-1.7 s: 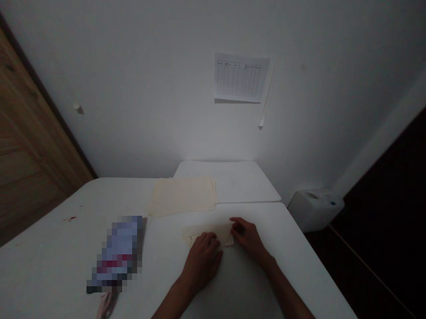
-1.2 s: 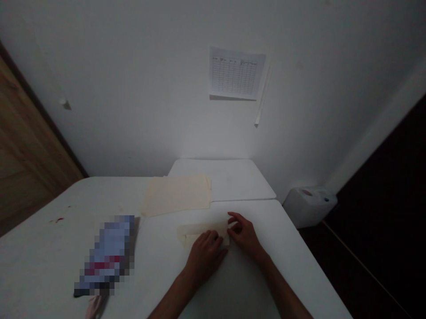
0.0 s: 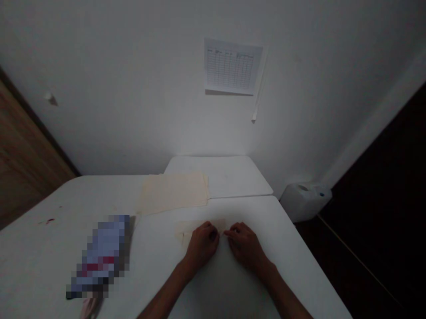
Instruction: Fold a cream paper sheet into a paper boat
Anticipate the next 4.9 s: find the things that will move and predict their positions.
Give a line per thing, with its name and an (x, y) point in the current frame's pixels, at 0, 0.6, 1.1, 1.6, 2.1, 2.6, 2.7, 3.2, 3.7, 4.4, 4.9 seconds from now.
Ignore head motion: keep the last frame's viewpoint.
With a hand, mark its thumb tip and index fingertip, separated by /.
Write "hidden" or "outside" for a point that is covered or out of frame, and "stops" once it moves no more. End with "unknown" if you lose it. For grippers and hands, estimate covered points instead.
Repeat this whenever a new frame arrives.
folded cream paper: (201, 231) (201, 232) (201, 232) (200, 233) (201, 232) (200, 233) (201, 233) (201, 232) (202, 231) (207, 244) (207, 242)
left hand: (217, 234)/(218, 240) (216, 237)/(221, 240) (212, 245)/(223, 244) (213, 246)/(222, 244) (213, 246)/(222, 243) (212, 248)/(220, 248) (212, 247)/(220, 248) (210, 248)/(219, 248) (210, 248)/(221, 246) (184, 236)/(188, 233) (182, 240)/(191, 239)
right hand: (232, 238)/(224, 234) (230, 242)/(222, 236) (230, 241)/(222, 236) (231, 240)/(222, 234) (231, 241)/(222, 235) (229, 240)/(223, 235) (228, 242)/(220, 238) (229, 241)/(219, 237) (229, 232)/(226, 217) (228, 231)/(223, 230) (230, 232)/(224, 234)

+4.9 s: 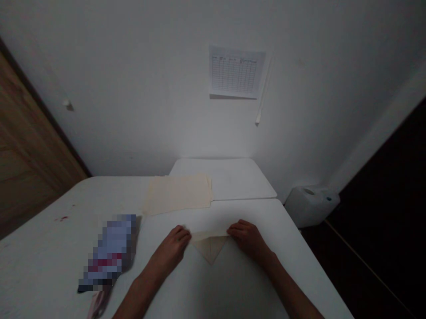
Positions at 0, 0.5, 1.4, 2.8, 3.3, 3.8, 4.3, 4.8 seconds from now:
left hand: (185, 241)/(194, 240) (202, 250)/(208, 239) (198, 257)/(217, 241) (198, 255)/(211, 248) (196, 255)/(211, 245) (198, 256)/(213, 243) (203, 256)/(213, 246) (206, 254)/(214, 241)
right hand: (232, 234)/(227, 236) (232, 236)/(228, 236) (231, 244)/(226, 243) (222, 233)/(218, 235) (222, 234)/(219, 235) (223, 238)/(220, 239) (222, 242)/(218, 241) (222, 242)/(219, 244)

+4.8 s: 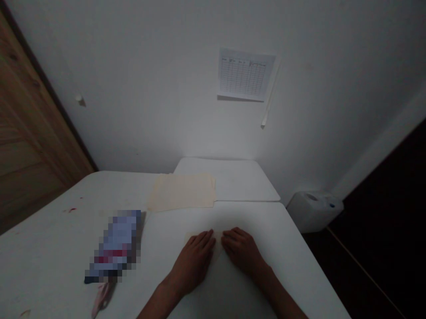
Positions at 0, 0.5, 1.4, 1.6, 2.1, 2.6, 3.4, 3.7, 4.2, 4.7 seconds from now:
folded cream paper: (217, 245) (215, 246) (215, 245) (215, 244) (215, 244) (214, 244) (218, 231) (220, 229) (218, 237) (211, 237)
left hand: (208, 254)/(217, 241) (209, 253)/(215, 239) (207, 252)/(211, 234) (212, 256)/(215, 235) (207, 245)/(213, 235) (203, 239)/(209, 235) (196, 236)/(202, 235) (194, 239)/(203, 236) (199, 247)/(206, 243) (199, 242)/(203, 232)
right hand: (225, 242)/(221, 244) (226, 245)/(214, 235) (225, 245)/(214, 234) (228, 243)/(219, 232) (240, 238)/(234, 231) (229, 239)/(227, 230) (240, 234)/(237, 237) (245, 237)/(239, 238) (233, 245)/(236, 247) (213, 242)/(207, 241)

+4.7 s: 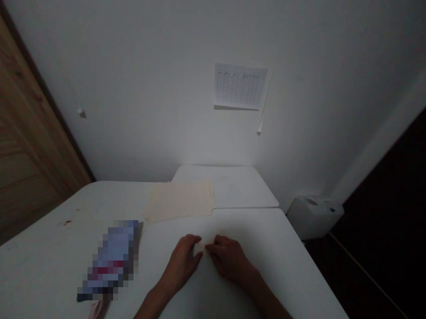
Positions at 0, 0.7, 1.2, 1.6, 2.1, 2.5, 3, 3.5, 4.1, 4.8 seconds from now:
folded cream paper: (210, 247) (208, 250) (207, 252) (207, 254) (207, 254) (207, 253) (207, 255) (207, 255) (206, 247) (213, 237)
left hand: (198, 253)/(202, 242) (201, 253)/(202, 260) (191, 268)/(204, 259) (188, 276)/(202, 261) (190, 277)/(201, 264) (194, 271)/(205, 254) (194, 274)/(204, 259) (194, 273)/(203, 259) (198, 271)/(197, 278) (213, 242)/(210, 245)
right hand: (212, 253)/(206, 251) (212, 252)/(206, 250) (213, 253)/(205, 248) (212, 258)/(199, 250) (213, 257)/(204, 247) (212, 256)/(203, 248) (212, 258)/(200, 249) (213, 258)/(203, 248) (234, 238)/(232, 234) (225, 232)/(223, 226)

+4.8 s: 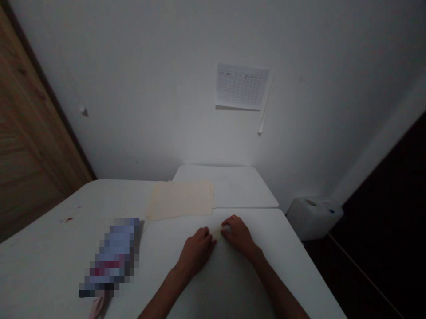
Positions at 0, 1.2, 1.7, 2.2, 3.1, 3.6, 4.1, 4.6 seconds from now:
left hand: (213, 241)/(210, 244) (214, 240)/(217, 231) (213, 240)/(219, 236) (213, 244)/(222, 239) (213, 244)/(222, 238) (214, 245)/(224, 244) (213, 244)/(221, 239) (200, 231)/(203, 225)
right hand: (224, 231)/(223, 225) (223, 232)/(219, 231) (225, 234)/(220, 232) (228, 230)/(223, 224) (236, 236)/(226, 231) (234, 237)/(227, 233) (233, 237)/(220, 229) (235, 237)/(226, 231)

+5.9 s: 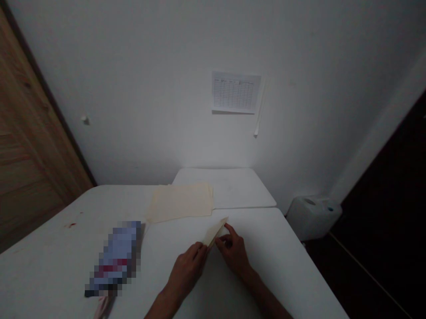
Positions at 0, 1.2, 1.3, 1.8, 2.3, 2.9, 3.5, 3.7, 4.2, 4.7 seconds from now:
folded cream paper: (213, 234) (215, 242) (216, 244) (216, 246) (215, 246) (215, 245) (217, 246) stops
left hand: (203, 254)/(208, 249) (207, 238)/(210, 231) (207, 238)/(210, 232) (208, 242)/(211, 232) (205, 242)/(211, 231) (200, 248)/(211, 239) (209, 256)/(220, 241) (208, 261)/(221, 249) (209, 269)/(222, 256) (216, 267)/(222, 259)
right hand: (217, 240)/(222, 224) (226, 235)/(222, 231) (227, 234)/(223, 232) (227, 236)/(223, 234) (228, 236)/(223, 232) (231, 242)/(223, 238) (231, 244)/(222, 240) (232, 245)/(223, 239) (234, 246)/(225, 239) (229, 243)/(225, 240)

